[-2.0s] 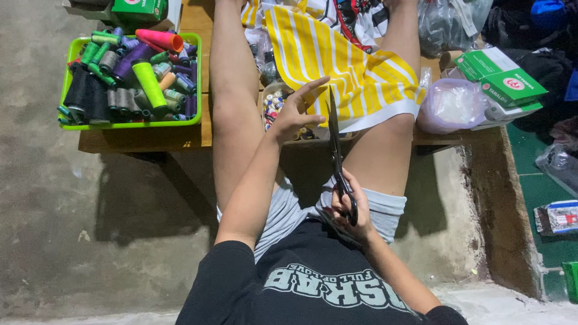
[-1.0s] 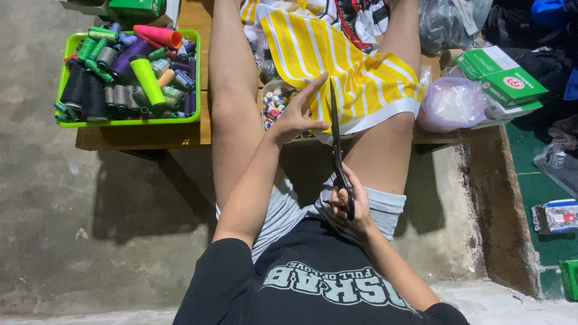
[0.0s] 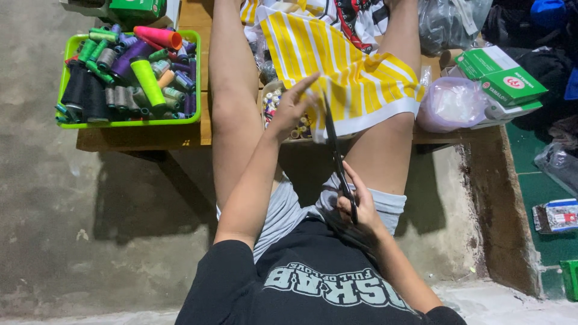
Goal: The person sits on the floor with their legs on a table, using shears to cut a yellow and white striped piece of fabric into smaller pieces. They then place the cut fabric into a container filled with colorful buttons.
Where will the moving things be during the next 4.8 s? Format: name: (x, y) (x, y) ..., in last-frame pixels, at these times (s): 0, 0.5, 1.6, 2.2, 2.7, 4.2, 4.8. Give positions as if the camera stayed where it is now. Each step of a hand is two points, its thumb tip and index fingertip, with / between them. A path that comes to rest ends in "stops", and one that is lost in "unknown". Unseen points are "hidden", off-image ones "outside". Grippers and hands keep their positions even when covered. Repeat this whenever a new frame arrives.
black tailor's shears: (337, 158) (389, 110) outside (385, 87) (363, 87) (357, 95) (351, 138)
yellow and white striped fabric: (341, 74) (327, 69) outside (331, 70) stops
left hand: (320, 95)/(319, 72) (322, 105)/(325, 83) outside (321, 112)/(327, 92) (315, 126)/(327, 121) (319, 116)/(328, 96) (319, 89)/(312, 57)
right hand: (337, 200)/(344, 164) (344, 160)/(389, 125) outside (382, 129)/(395, 94) (346, 121)/(368, 98) (341, 133)/(367, 106) (356, 179)/(354, 150)

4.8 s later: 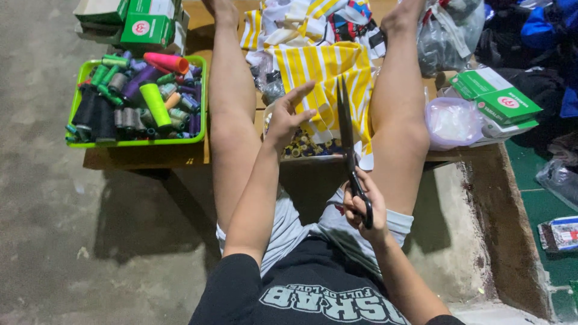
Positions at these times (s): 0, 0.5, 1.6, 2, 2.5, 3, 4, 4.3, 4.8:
black tailor's shears: (350, 157) (332, 173) (329, 167) (329, 164) stops
left hand: (318, 111)/(311, 81) (308, 113)/(301, 78) (315, 129)/(307, 84) (319, 134)/(310, 87) stops
right hand: (356, 198)/(353, 169) (347, 212)/(336, 186) (341, 205)/(333, 181) (338, 202)/(333, 177) (333, 201)/(332, 178) (330, 202)/(331, 179) (337, 208)/(334, 181) (336, 204)/(334, 177) (333, 203)/(335, 179)

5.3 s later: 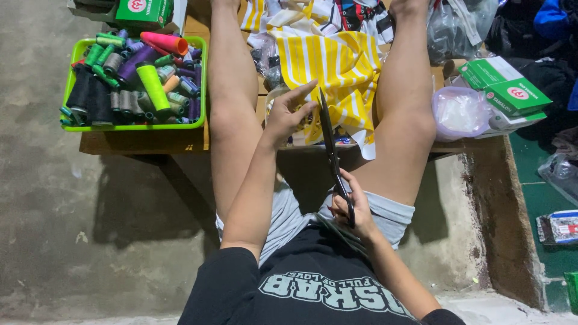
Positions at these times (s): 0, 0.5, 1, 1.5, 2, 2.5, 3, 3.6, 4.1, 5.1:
black tailor's shears: (333, 157) (332, 156) (333, 155) (333, 156) (333, 159) (332, 157) (332, 155) (334, 155) (334, 156) (389, 125)
left hand: (318, 104)/(316, 79) (320, 113)/(314, 72) (323, 123)/(317, 72) (324, 123)/(316, 70) (317, 108)/(317, 78) (321, 119)/(315, 69) (329, 132)/(317, 69) (327, 132)/(318, 68) (326, 131)/(316, 68) (327, 106)/(329, 82)
right hand: (335, 198)/(337, 170) (336, 198)/(337, 169) (336, 198)/(337, 168) (333, 195)/(337, 168) (335, 199)/(336, 171) (334, 198)/(335, 168) (334, 195)/(336, 168) (336, 194)/(336, 167) (337, 193)/(333, 172) (355, 156)/(391, 131)

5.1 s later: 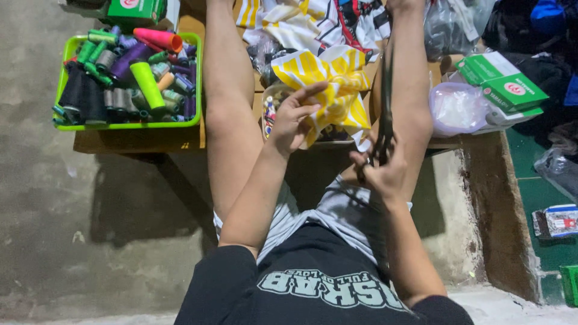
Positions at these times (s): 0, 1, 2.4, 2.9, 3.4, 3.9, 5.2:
black tailor's shears: (386, 122) outside (355, 145) (368, 141) (365, 139) (341, 159) (330, 145)
yellow and white striped fabric: (330, 90) (358, 23) (345, 93) stops
left hand: (323, 103)/(326, 79) outside (309, 96)/(314, 68) (295, 110)/(307, 99) (297, 95)/(307, 75) (307, 94)/(302, 60) (323, 116)/(313, 62)
right hand: (352, 154)/(388, 128) (435, 16)/outside (369, 189)/(364, 158) (374, 187)/(372, 150) (381, 179)/(361, 159) (364, 192)/(342, 177) (335, 185)/(333, 161)

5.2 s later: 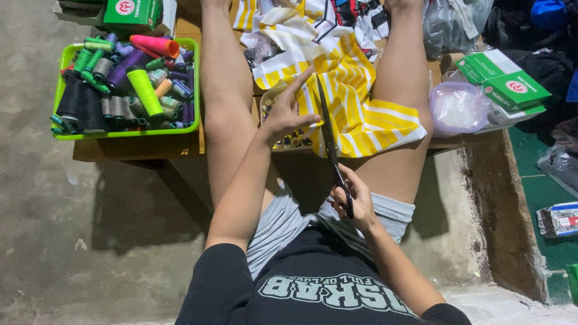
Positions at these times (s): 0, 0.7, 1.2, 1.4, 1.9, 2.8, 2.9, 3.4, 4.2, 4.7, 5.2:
black tailor's shears: (331, 149) (330, 148) (332, 150) (333, 157) (417, 106) (389, 111) (393, 100) (513, 83) (360, 141) (349, 157) (347, 164)
yellow and white striped fabric: (340, 97) (339, 96) (339, 97) (341, 98) (334, 100) (333, 101) (337, 102) (360, 97) (359, 98) (357, 94) (355, 95)
left hand: (322, 121)/(311, 66) (321, 119)/(311, 65) (319, 120)/(312, 68) (309, 102)/(300, 65) (308, 115)/(316, 94) (307, 122)/(323, 116) (303, 110)/(317, 101) (304, 120)/(325, 116) (314, 106)/(321, 87) (310, 98)/(315, 75) (313, 104)/(312, 71)
right hand: (336, 189)/(334, 166) (332, 190)/(336, 166) (335, 190)/(337, 168) (341, 199)/(343, 171) (381, 157)/(425, 119) (412, 139)/(409, 118) (418, 138)/(418, 110) (487, 116)/(511, 104) (356, 173)/(355, 153) (366, 198)/(348, 170) (367, 207)/(346, 178)

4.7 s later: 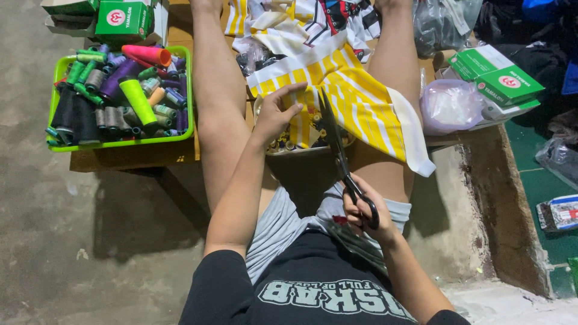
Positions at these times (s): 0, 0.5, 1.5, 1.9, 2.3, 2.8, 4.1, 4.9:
black tailor's shears: (341, 161) (339, 168) (327, 156) (325, 152) (324, 152) stops
yellow and white striped fabric: (348, 97) (346, 98) (345, 99) (344, 100) (343, 100) (342, 100) (340, 103) (340, 106)
left hand: (301, 103)/(305, 80) (305, 109)/(302, 76) (311, 125)/(308, 80) (312, 128)/(301, 73) (312, 128)/(301, 74) (312, 129)/(302, 74) (308, 123)/(300, 72) (309, 132)/(295, 69)
right hand: (359, 201)/(342, 173) (361, 210)/(340, 181) (346, 201)/(331, 174) (336, 200)/(328, 167) (331, 198)/(329, 167) (326, 194)/(326, 169) (329, 203)/(328, 173) (328, 198)/(327, 170)

